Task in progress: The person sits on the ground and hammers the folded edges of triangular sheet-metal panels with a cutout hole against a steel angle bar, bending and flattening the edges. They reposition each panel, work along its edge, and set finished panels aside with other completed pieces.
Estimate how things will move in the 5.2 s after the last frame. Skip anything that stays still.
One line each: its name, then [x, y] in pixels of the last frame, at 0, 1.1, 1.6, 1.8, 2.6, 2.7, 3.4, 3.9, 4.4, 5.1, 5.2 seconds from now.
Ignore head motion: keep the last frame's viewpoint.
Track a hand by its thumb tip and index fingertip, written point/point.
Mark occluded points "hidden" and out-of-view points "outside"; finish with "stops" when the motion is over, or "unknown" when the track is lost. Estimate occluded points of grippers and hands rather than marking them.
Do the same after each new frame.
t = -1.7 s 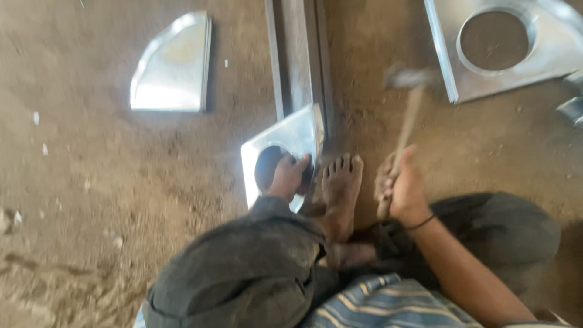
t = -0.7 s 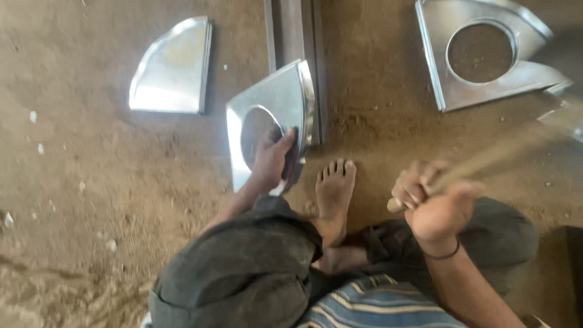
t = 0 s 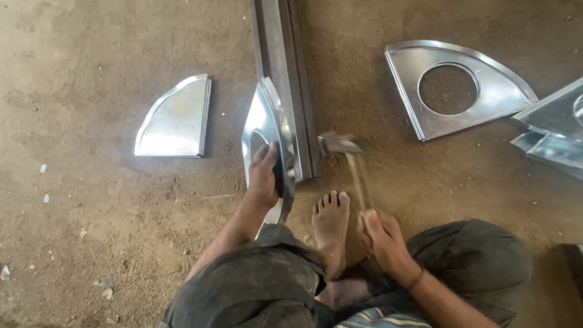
wooden-handled hammer: [359, 187] [372, 171] [380, 181] [380, 188] [378, 189] [378, 188] [303, 198] [246, 195] [286, 184] [284, 187] [268, 208]
quarter-round sheet-metal panel with hole: [265, 148] [258, 107] [252, 129] [246, 134] [252, 145] [246, 148] [227, 196] [224, 200] stops
left hand: [280, 143]/[289, 145] [228, 115]/[242, 107] [238, 141]/[257, 139] [236, 150]/[241, 147] [290, 155]/[291, 132] [276, 153]/[279, 142] [219, 194]/[213, 186] [223, 197]/[214, 186] [223, 196]/[214, 194] stops
right hand: [370, 211]/[364, 230] [349, 184]/[352, 191] [375, 197]/[377, 201] [374, 196]/[376, 199] [371, 199]/[374, 204] [372, 199]/[374, 205] [315, 224]/[314, 219] [265, 221]/[270, 215] [287, 202]/[286, 214] [284, 202]/[286, 216] [279, 209]/[283, 226]

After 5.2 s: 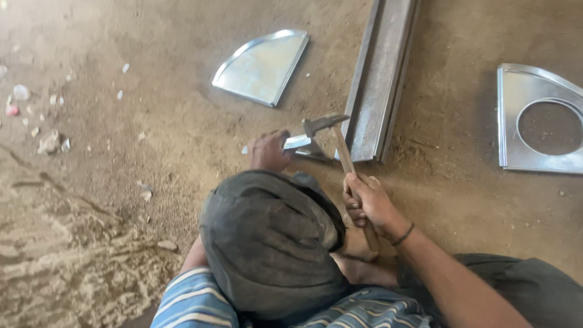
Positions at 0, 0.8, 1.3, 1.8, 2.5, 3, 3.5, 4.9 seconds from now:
wooden-handled hammer: [348, 167] [342, 154] [332, 152] [341, 155] [459, 216] [455, 219] [454, 219] [490, 155]
quarter-round sheet-metal panel with hole: [295, 146] [295, 148] [291, 147] [293, 144] [350, 108] [330, 112] [381, 93] [358, 101]
left hand: [299, 147]/[290, 140] [298, 146]/[287, 141] [298, 150]/[289, 142] [306, 147]/[289, 140] [369, 138]/[347, 121] [306, 108]/[315, 124] [325, 101]/[337, 99] [311, 100]/[334, 105]
right hand: [359, 171]/[354, 189] [353, 175]/[357, 181] [347, 174]/[355, 178] [360, 178]/[361, 178] [449, 218]/[450, 224] [451, 218]/[445, 218] [445, 225]/[443, 223] [452, 159]/[455, 170]

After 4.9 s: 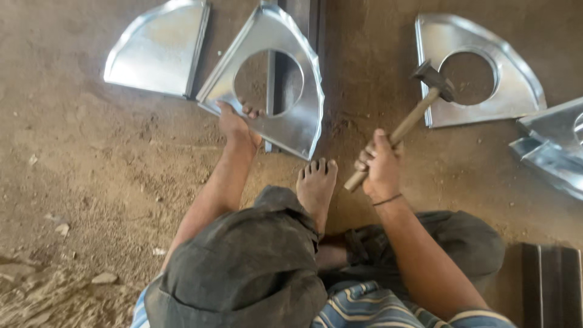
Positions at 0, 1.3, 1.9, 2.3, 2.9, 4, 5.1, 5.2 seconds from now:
wooden-handled hammer: [406, 126] [372, 137] [389, 123] [396, 132] [403, 115] [390, 141] [373, 165] [373, 165]
quarter-round sheet-metal panel with hole: [269, 85] [269, 108] [272, 127] [279, 135] [276, 144] [270, 134] [526, 124] outside
left hand: [214, 91]/[242, 93] [219, 96]/[240, 110] [221, 108]/[235, 121] [231, 107]/[243, 121] [233, 107]/[236, 127] [221, 110]/[231, 125] [311, 134]/[319, 130] [320, 145]/[327, 140]
right hand: [373, 135]/[378, 144] [356, 148]/[362, 153] [368, 136]/[376, 146] [374, 148]/[378, 152] [377, 136]/[380, 140] [359, 159]/[364, 164] [497, 179]/[509, 172] [557, 170]/[563, 168]

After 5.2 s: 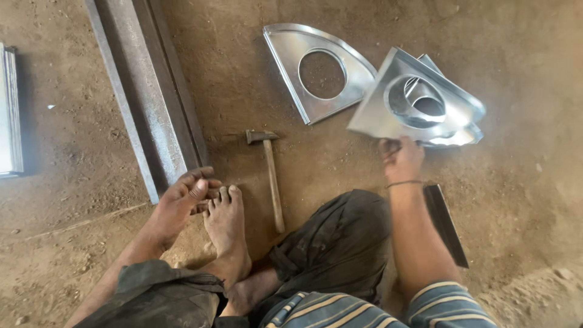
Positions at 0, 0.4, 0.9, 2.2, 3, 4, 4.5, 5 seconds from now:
wooden-handled hammer: [271, 175] [271, 175] [271, 175] [271, 175] [271, 175] [272, 170] [276, 169] [263, 185]
quarter-round sheet-metal panel with hole: [322, 74] [322, 74] [317, 74] [308, 74] [108, 91] [128, 145] [121, 144] [112, 143]
left hand: [204, 180]/[213, 171] [207, 187]/[213, 177] [213, 191]/[214, 180] [227, 195]/[222, 179] [96, 136]/[73, 140] [182, 152]/[152, 141] [184, 161]/[147, 136] [179, 162]/[144, 136]
right hand: [400, 134]/[403, 131] [363, 119]/[359, 122] [304, 121]/[308, 117] [306, 110]/[310, 109] [279, 190]/[288, 173] [267, 183]/[264, 185] [268, 194]/[274, 194] [266, 212]/[271, 214]

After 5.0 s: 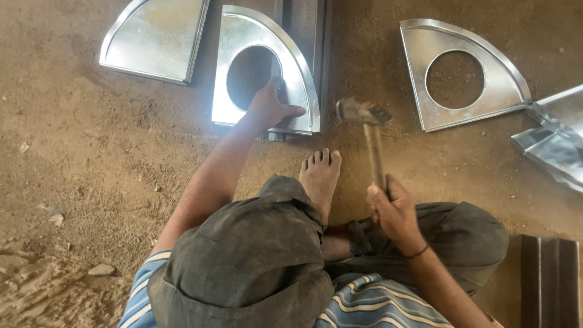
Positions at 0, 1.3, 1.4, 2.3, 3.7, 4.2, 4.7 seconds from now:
wooden-handled hammer: [375, 159] [356, 149] [385, 136] [362, 155] [369, 160] [418, 145] [382, 139]
quarter-round sheet-metal panel with hole: [257, 77] [267, 84] [270, 87] [268, 87] [272, 94] [270, 99] [270, 103]
left hand: [303, 112]/[281, 79] [303, 127]/[293, 99] [302, 126]/[289, 98] [304, 99]/[288, 83] [299, 111]/[288, 106] [305, 109]/[296, 103] [300, 127]/[292, 120]
right hand: [372, 186]/[374, 191] [359, 167]/[356, 187] [379, 165]/[364, 182] [367, 174]/[357, 193] [362, 180]/[347, 198] [408, 176]/[386, 191] [384, 172]/[369, 187]

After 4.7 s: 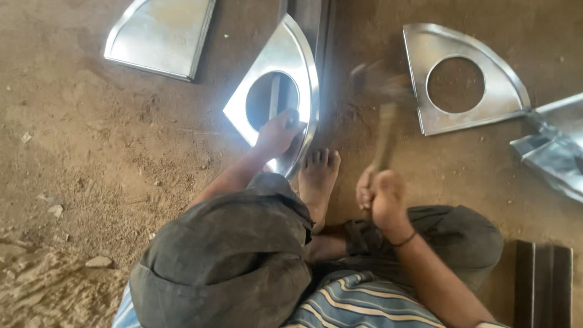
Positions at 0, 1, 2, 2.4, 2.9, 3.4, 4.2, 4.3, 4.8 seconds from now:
wooden-handled hammer: [384, 141] [388, 171] [397, 137] [354, 155] [367, 147] [357, 160] [467, 176] [344, 154] [331, 162]
quarter-round sheet-metal panel with hole: [274, 102] [272, 98] [269, 117] [267, 112] [267, 106] [270, 97] [267, 125] [265, 119] [262, 112]
left hand: [303, 127]/[295, 119] [297, 110]/[291, 112] [297, 135]/[290, 133] [295, 118]/[291, 124] [294, 111]/[293, 120] [297, 100]/[295, 107] [292, 136]/[290, 147] [291, 128]/[291, 137] [289, 114]/[292, 129]
right hand: [385, 175]/[369, 189] [384, 181]/[355, 194] [398, 167]/[376, 183] [358, 169]/[344, 191] [368, 163]/[346, 181] [363, 175]/[348, 194] [405, 188]/[379, 187] [340, 184]/[337, 179] [335, 168]/[328, 189]

